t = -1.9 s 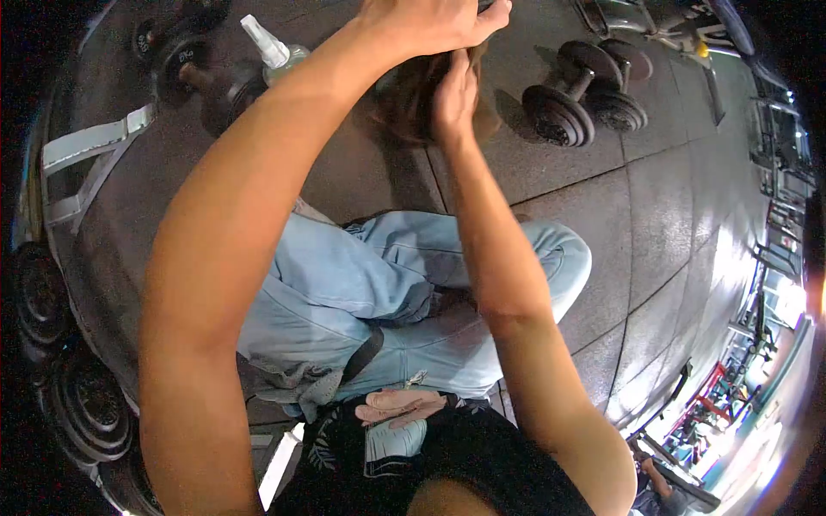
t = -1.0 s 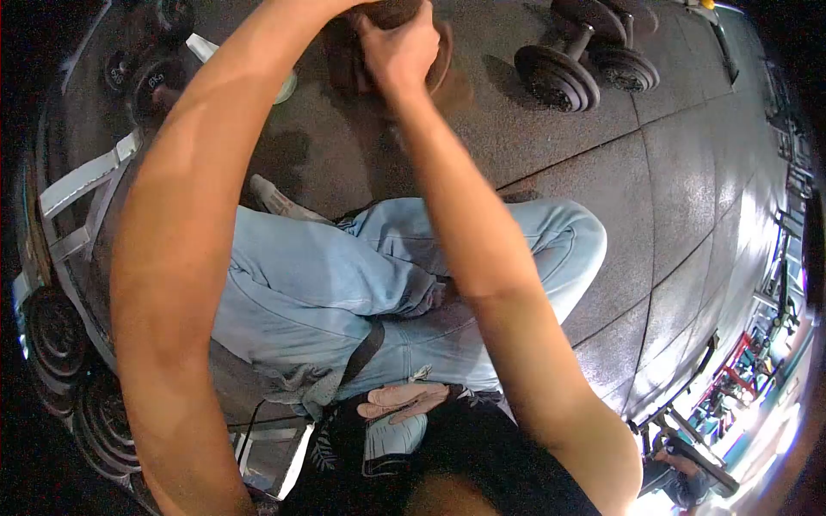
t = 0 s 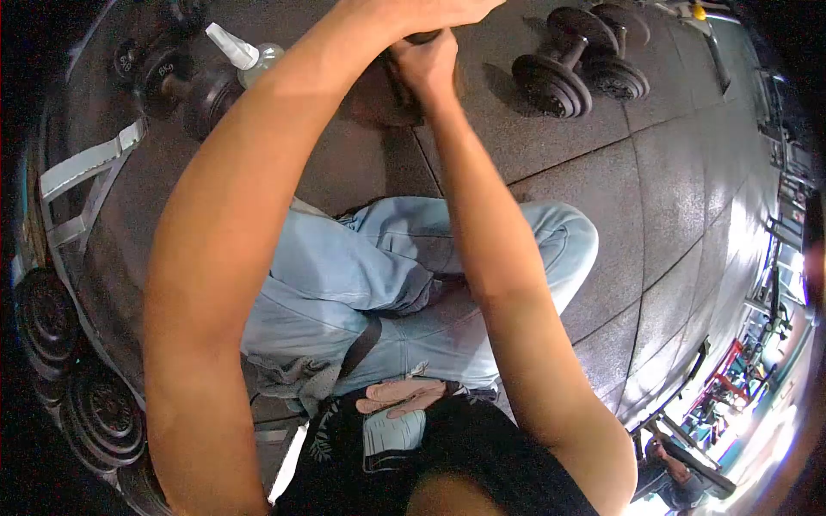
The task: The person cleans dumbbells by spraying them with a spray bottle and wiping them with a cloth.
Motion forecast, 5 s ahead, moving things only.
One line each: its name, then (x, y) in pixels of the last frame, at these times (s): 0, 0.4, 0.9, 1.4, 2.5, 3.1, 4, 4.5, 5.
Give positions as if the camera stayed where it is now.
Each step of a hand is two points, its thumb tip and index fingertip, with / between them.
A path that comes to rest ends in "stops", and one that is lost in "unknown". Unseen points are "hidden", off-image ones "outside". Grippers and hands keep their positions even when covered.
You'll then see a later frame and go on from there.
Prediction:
black 8 kg dumbbell: (421, 36) (410, 43) (409, 50) (393, 35) (388, 84) (384, 90) (369, 107) (432, 90) (375, 102)
brown cloth: (394, 84) (441, 81) (432, 78) (522, 138) (445, 25) (475, 144) (475, 131) (474, 125) (443, 86)
left hand: outside outside outside (531, 32)/outside (118, 101)/(189, 34) (386, 26)/(378, 32) (343, 84)/(362, 74) (413, 43)/(422, 31) (366, 76)/(385, 67)
right hand: (376, 33)/(424, 12) (387, 113)/(389, 69) (315, 84)/(313, 65) (577, 130)/(561, 109) outside (526, 160)/(531, 144) (342, 90)/(349, 74) (545, 116)/(523, 102) (491, 42)/(472, 32)

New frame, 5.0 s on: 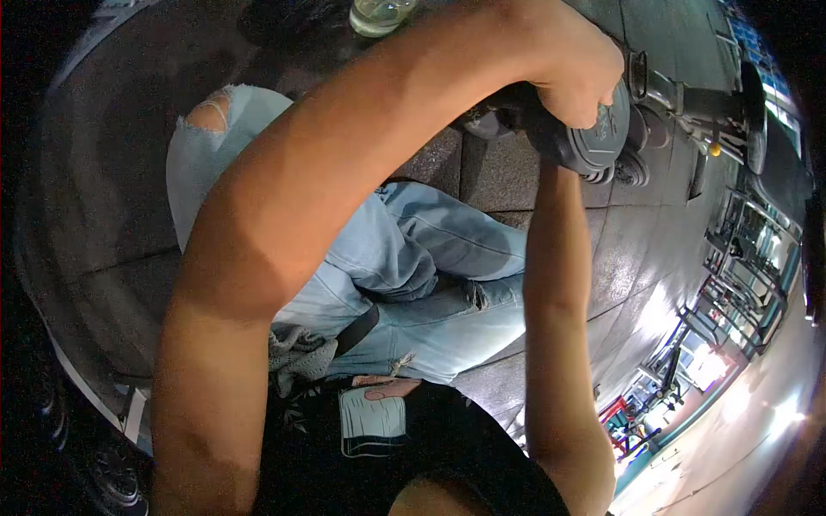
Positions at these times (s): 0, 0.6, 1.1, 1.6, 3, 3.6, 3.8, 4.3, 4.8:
black 8 kg dumbbell: (549, 126) (575, 117) (571, 97) (543, 36) (517, 26) (550, 40) (555, 58) (547, 51) (547, 51)
brown cloth: (514, 110) (500, 179) (518, 171) (515, 152) (492, 139) (585, 161) (556, 199) (583, 189) (591, 187)
clear spray bottle with white nozzle: (382, 12) (382, 12) (382, 12) (382, 12) (382, 12) (382, 12) (382, 12) outside (545, 103)
left hand: (571, 112)/(564, 105) (580, 149)/(611, 102) (573, 110)/(651, 105) (587, 15)/(629, 12) (514, 94)/(499, 31) (621, 17)/(564, 12) (614, 15)/(558, 8) outside (601, 87)/(618, 66)
right hand: (578, 104)/(562, 84) (567, 201)/(556, 175) (560, 140)/(525, 150) (558, 121)/(518, 111) (506, 98)/(536, 70) (641, 135)/(606, 131) (625, 180)/(593, 156) (629, 210)/(617, 183) (626, 200)/(616, 176)

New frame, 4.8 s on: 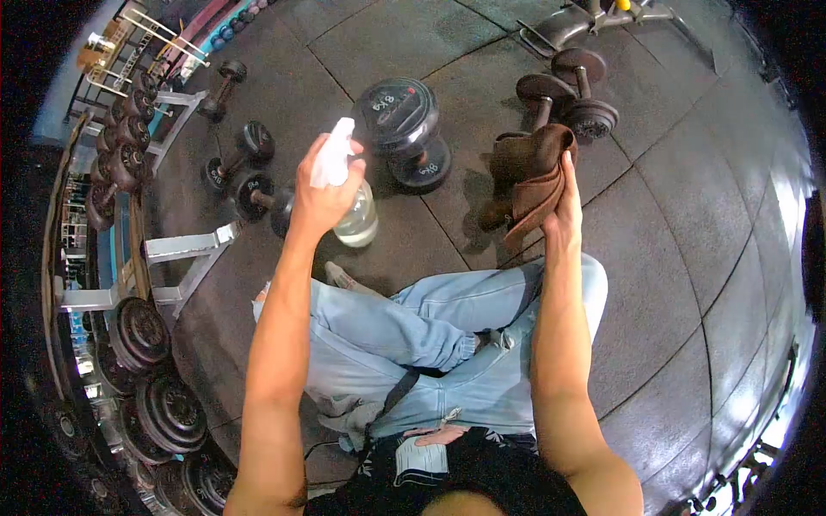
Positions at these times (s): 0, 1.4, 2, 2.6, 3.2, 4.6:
brown cloth: (532, 178) (535, 181) (539, 178) (539, 177) (555, 146) (419, 140)
clear spray bottle with white nozzle: (350, 200) (385, 240) (364, 226) (370, 220) (320, 184) (314, 184)
left hand: (357, 161)/(352, 140) (410, 205)/(404, 201) (393, 194)/(381, 188) (390, 191)/(381, 182) (328, 178)/(309, 179) (311, 156)/(374, 136)
right hand: (567, 153)/(548, 145) (571, 153)/(551, 149) (572, 151)/(554, 148) (570, 151)/(552, 147) (620, 140)/(587, 108) (411, 119)/(424, 88)

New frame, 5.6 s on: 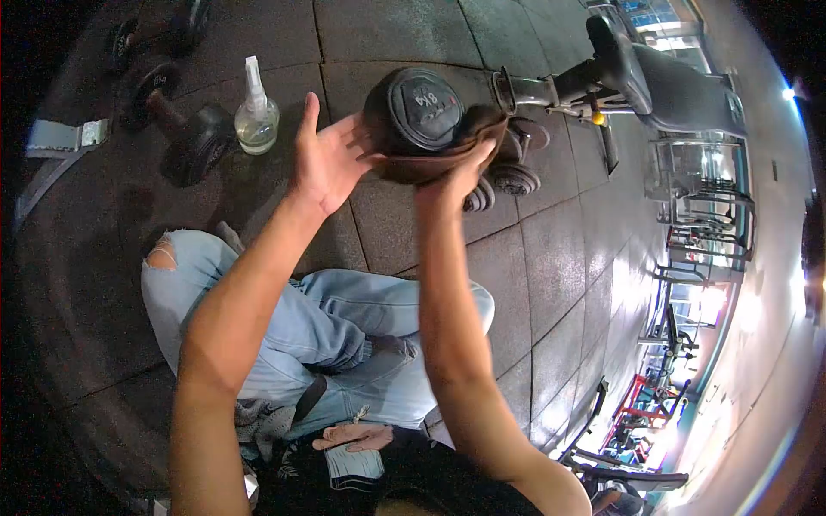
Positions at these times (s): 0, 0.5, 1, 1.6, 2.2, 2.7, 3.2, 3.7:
black 8 kg dumbbell: (410, 116) (410, 115) (398, 100) (416, 123) (383, 139) (415, 122) (410, 139) (418, 152)
brown cloth: (445, 157) (461, 124) (424, 132) (462, 99) (414, 114) (459, 107) (423, 191) (412, 94)
left hand: (307, 91)/(379, 110) (312, 91)/(386, 119) (309, 96)/(387, 116) (316, 98)/(387, 125) (307, 97)/(387, 117) (323, 93)/(385, 125) (329, 95)/(351, 111) (341, 106)/(394, 131)
right hand: (496, 141)/(469, 115) (443, 54)/(451, 79) (377, 173)/(400, 130) (458, 55)/(429, 60) (383, 156)/(386, 126) (455, 76)/(438, 77) (463, 166)/(476, 155) (382, 112)/(397, 80)

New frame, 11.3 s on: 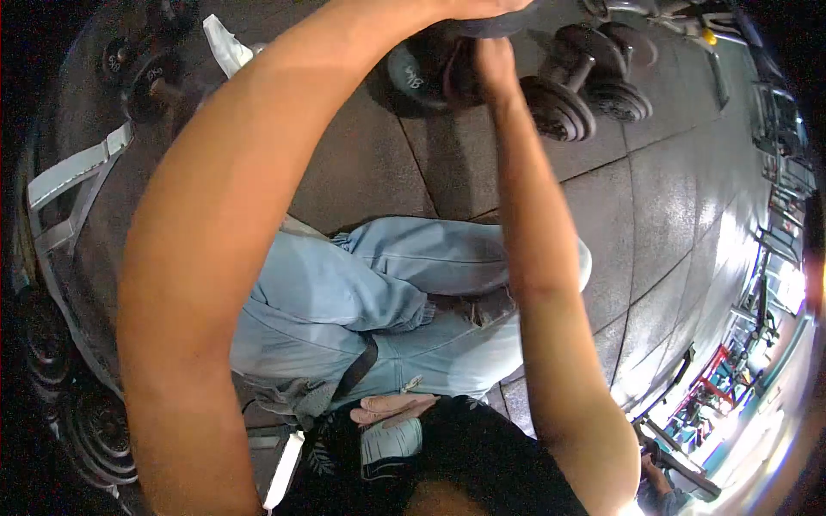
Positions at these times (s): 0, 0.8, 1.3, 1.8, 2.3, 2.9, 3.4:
black 8 kg dumbbell: (452, 54) (470, 46) (474, 41) (450, 46) (468, 31) (471, 55) (478, 44)
brown cloth: (462, 75) (444, 62) (461, 88) (415, 67) (470, 78) (433, 69) (459, 93)
right hand: (463, 28)/(468, 25) (342, 78)/(343, 58) (497, 77)/(490, 72) outside (431, 89)/(468, 64) (355, 92)/(353, 69) (470, 99)/(494, 81)

